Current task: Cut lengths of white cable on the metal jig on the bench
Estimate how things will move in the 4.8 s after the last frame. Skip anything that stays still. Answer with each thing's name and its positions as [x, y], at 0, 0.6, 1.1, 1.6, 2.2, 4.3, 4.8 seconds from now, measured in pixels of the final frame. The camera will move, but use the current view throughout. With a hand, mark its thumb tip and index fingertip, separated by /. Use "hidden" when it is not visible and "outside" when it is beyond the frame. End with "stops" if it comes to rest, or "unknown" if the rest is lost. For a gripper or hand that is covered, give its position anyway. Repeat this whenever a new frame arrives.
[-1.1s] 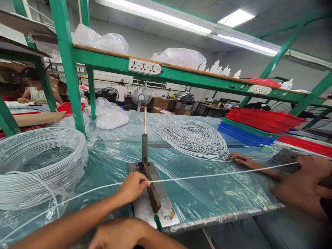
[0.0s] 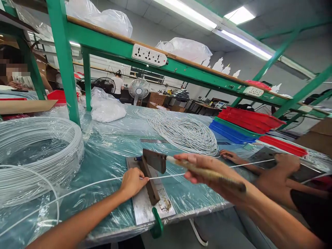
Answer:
cutter lever with blade and brass-coloured handle: [176, 162] [176, 190] [167, 206] [169, 132] [148, 123] stops
white cable strand: [135, 178] [134, 179] [114, 181] [124, 180] [124, 171] [111, 188] [106, 192]
left hand: [147, 178]/[145, 182] [148, 178]/[144, 183] [147, 177]/[143, 184] [138, 182]/[132, 189] [131, 147]/[123, 154] unknown
right hand: [187, 155]/[179, 157] [176, 205]/[177, 209] [172, 224]/[170, 205] [183, 115]/[171, 124] [143, 117]/[140, 117] [109, 176]/[91, 189] [97, 182]/[89, 200]

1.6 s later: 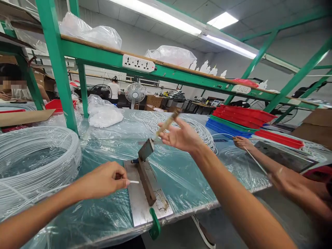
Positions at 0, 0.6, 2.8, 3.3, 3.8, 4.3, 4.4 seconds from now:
cutter lever with blade and brass-coloured handle: [158, 134] [141, 127] stops
white cable strand: [117, 181] [114, 172] [105, 190] [102, 196] [137, 185] [137, 182] [136, 182]
left hand: [130, 182]/[124, 190] [120, 150]/[114, 156] unknown
right hand: [169, 118]/[159, 127] [135, 122]/[133, 122] [103, 179]/[86, 193] [94, 187]/[86, 205] outside [140, 109]/[137, 115] [141, 108]/[136, 115]

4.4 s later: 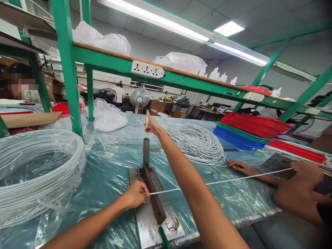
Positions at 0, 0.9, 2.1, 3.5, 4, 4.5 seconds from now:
cutter lever with blade and brass-coloured handle: [147, 134] [181, 199] [180, 195] [148, 135] stops
white cable strand: [143, 194] [140, 196] [135, 198] [145, 192] [159, 200] [154, 214]
left hand: [146, 196]/[149, 198] [153, 194]/[144, 195] [154, 197]/[145, 201] [150, 167]/[142, 171] [165, 173]/[157, 178] [157, 172]/[147, 175]
right hand: [149, 113]/[144, 120] [195, 221]/[186, 197] [201, 225]/[188, 208] unknown

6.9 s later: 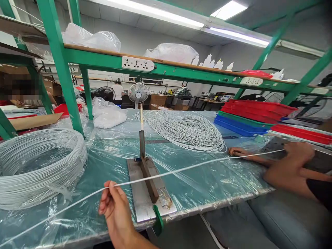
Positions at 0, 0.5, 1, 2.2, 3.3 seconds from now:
cutter lever with blade and brass-coloured handle: [142, 127] [142, 127] [142, 127] [163, 152] [167, 201]
white cable strand: [113, 185] [95, 189] [134, 181] [135, 182] hidden
right hand: [115, 180]/[107, 185] [87, 179]/[74, 197] [77, 228]/[77, 236] [168, 140]/[170, 151] [170, 218]/[170, 201]

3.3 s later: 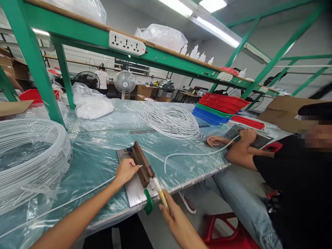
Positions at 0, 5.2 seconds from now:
cutter lever with blade and brass-coloured handle: [158, 185] [133, 116]
right hand: [163, 200]/[161, 184] [66, 180]/[63, 201]

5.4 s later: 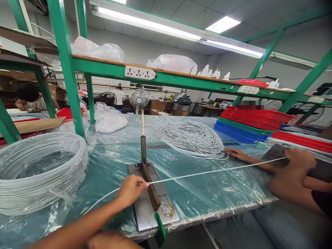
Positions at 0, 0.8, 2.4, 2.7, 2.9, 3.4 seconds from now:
cutter lever with blade and brass-coloured handle: [143, 132] [144, 132] [171, 194] [171, 200] [170, 177] [146, 130]
white cable strand: [136, 185] [139, 184] [138, 187] [133, 183] [135, 186] [131, 205]
left hand: [147, 183]/[147, 189] [146, 184]/[145, 187] [151, 184]/[142, 186] [152, 181]/[142, 184] [151, 181]/[145, 187] [147, 190]/[142, 193]
right hand: [91, 182]/[87, 199] [146, 114]/[141, 121] [174, 220]/[175, 222] [175, 232]/[171, 210] [187, 192]/[173, 175] [144, 114]/[144, 117]

